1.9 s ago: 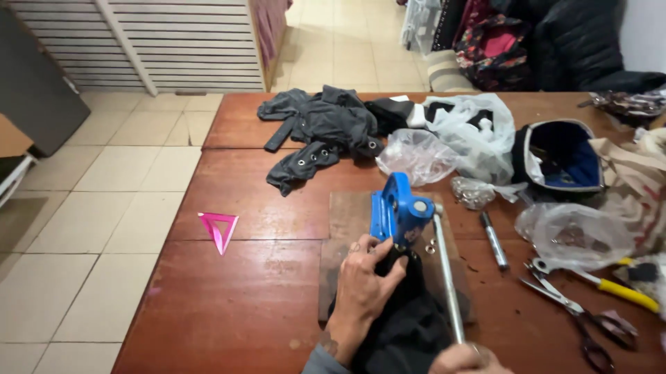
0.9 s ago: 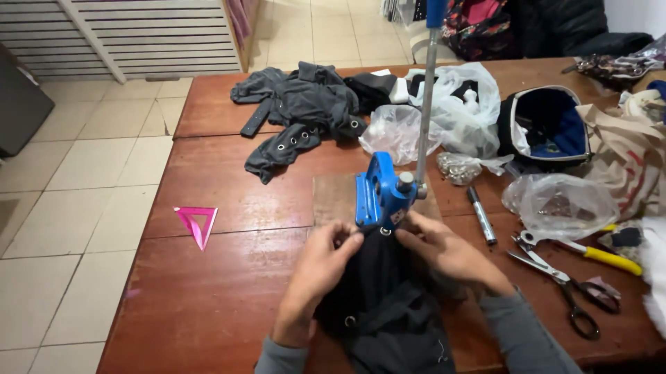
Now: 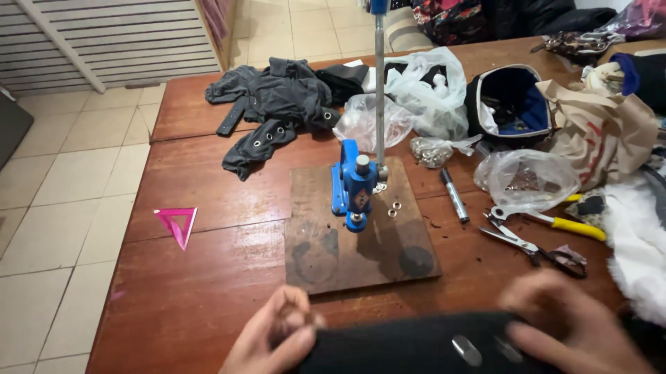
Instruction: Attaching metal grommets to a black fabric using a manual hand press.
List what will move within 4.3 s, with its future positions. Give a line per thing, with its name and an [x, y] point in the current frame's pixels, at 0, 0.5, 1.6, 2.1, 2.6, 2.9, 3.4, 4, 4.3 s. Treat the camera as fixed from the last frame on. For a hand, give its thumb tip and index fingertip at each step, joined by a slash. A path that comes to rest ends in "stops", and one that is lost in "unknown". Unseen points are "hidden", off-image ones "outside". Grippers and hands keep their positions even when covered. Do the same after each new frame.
black fabric with grommets: [411, 348] [379, 300] [385, 298] [377, 289] [373, 279] [373, 280] [375, 282] [376, 287] [377, 282]
left hand: [303, 333]/[305, 317] [312, 264]/[307, 253] [347, 262]/[339, 247] [345, 244]/[347, 253] [330, 203]/[331, 213] [328, 204]/[328, 212] [342, 214]/[335, 195] [361, 223]/[352, 205] [362, 224]/[351, 207]
right hand: [515, 332]/[511, 305] [411, 222]/[410, 211] [372, 257]/[371, 240] [378, 237]/[381, 238] [366, 201]/[362, 193] [365, 204]/[363, 195] [358, 202]/[356, 192] [367, 202]/[377, 189] [401, 170]/[409, 161]

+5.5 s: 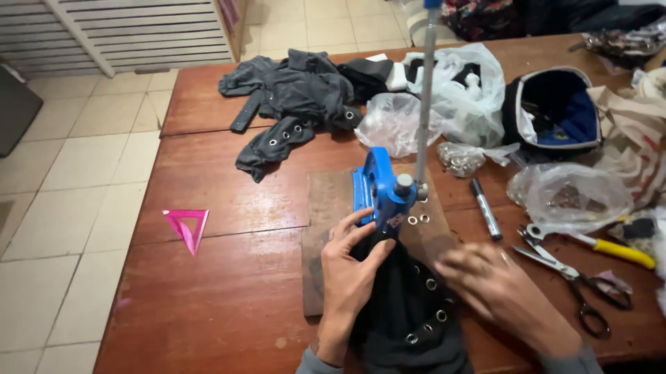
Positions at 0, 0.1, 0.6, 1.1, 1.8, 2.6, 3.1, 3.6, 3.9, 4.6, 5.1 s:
black fabric with grommets: [404, 310] [404, 310] [404, 316] [399, 316] [401, 317] [402, 314] [396, 279] [397, 296] [409, 320] [429, 331] outside
metal press lever with blue grip: [427, 91] [427, 91] [427, 91] [427, 91] [427, 91] [467, 143] [447, 111] [434, 91] [428, 81] [428, 91] [428, 91]
flat silver washer ring: hidden [452, 279] [393, 234] [380, 235] [379, 234] [385, 238] hidden hidden hidden hidden hidden
left hand: [388, 244]/[376, 223] [389, 245]/[377, 223] [388, 245]/[377, 225] [385, 245]/[375, 224] [381, 245]/[374, 219] [390, 249]/[377, 225] [385, 241]/[373, 221] [388, 243]/[377, 223] [386, 253]/[356, 211] [384, 299]/[387, 289] outside
right hand: [453, 287]/[438, 267] [464, 308]/[450, 283] [412, 242]/[409, 234] [391, 237]/[384, 227] [387, 240]/[389, 229] outside/[530, 67] unknown

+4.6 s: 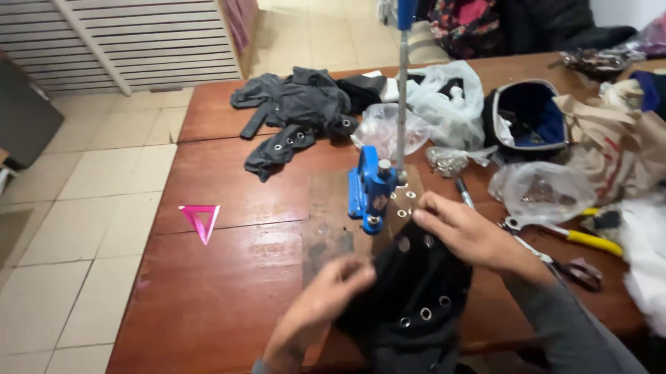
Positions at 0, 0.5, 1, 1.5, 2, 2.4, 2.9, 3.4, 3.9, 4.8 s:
black fabric with grommets: [408, 301] outside [398, 314] [393, 283] [387, 284] [405, 292] [385, 289] [385, 282] [387, 283] [389, 288]
silver metal grommet: [411, 212] [411, 212] [411, 212] [411, 212] [374, 215] [369, 215] [369, 215] hidden hidden hidden
left hand: [370, 275]/[373, 270] outside/[320, 363] [327, 279]/[312, 267] [333, 266]/[330, 248] [337, 266]/[334, 251] [371, 255]/[361, 232] [364, 248]/[364, 252] [356, 204]/[353, 210] [358, 208]/[352, 195] [379, 225]/[372, 206]
right hand: [419, 218]/[416, 225] [603, 363]/[592, 350] [441, 261]/[440, 261] [418, 209]/[420, 197] [386, 214]/[387, 204] [389, 236]/[388, 219] [389, 246]/[386, 247] [383, 205]/[377, 201] [382, 209]/[380, 206] [389, 207]/[389, 201]

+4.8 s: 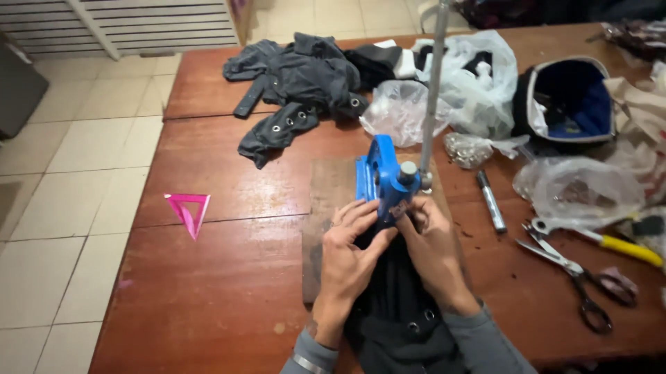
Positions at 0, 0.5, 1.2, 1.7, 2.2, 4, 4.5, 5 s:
black fabric with grommets: [400, 306] [401, 304] [396, 303] [393, 306] [391, 312] [395, 306] [392, 295] [399, 306]
metal press lever with blue grip: [434, 85] [434, 85] [434, 85] [434, 85] [434, 85] [459, 257] [445, 173] [435, 118]
flat silver washer ring: [412, 211] [412, 211] [450, 276] [389, 227] [379, 226] hidden hidden hidden
right hand: [403, 209]/[402, 201] [439, 196]/[449, 190] [463, 302]/[450, 278] [402, 233]/[399, 224] [393, 229]/[389, 220] outside/[578, 338] unknown

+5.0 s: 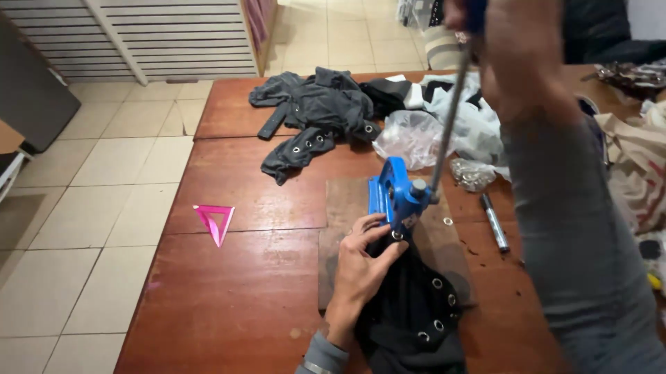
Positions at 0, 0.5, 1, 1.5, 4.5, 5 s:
metal press lever with blue grip: [449, 143] [445, 108] stops
left hand: [402, 248]/[392, 227] [400, 249]/[389, 227] [401, 257]/[380, 218] [345, 252]/[344, 255] unknown

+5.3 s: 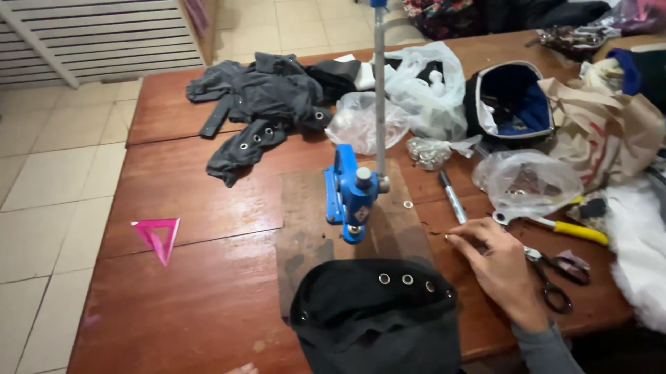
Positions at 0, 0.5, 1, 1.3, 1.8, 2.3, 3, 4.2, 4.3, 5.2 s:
black fabric with grommets: [375, 315] [375, 315] [385, 320] [381, 312] [382, 300] [382, 300] [378, 306] [386, 311] stops
silver metal grommet: [447, 237] [357, 225] [357, 229] [357, 229] hidden hidden hidden hidden hidden hidden
flat silver washer ring: [408, 204] [408, 204] [408, 204] [408, 204] [408, 204] [408, 204] [408, 204] [408, 204] [410, 210] [377, 225]
right hand: [453, 242]/[454, 234] [362, 230]/[362, 222] [376, 270]/[379, 259] [377, 259]/[378, 259] [371, 220]/[364, 213] [368, 221]/[363, 214] [367, 219]/[364, 214] [415, 195]/[422, 190] [419, 201]/[431, 194] [389, 223]/[393, 216]

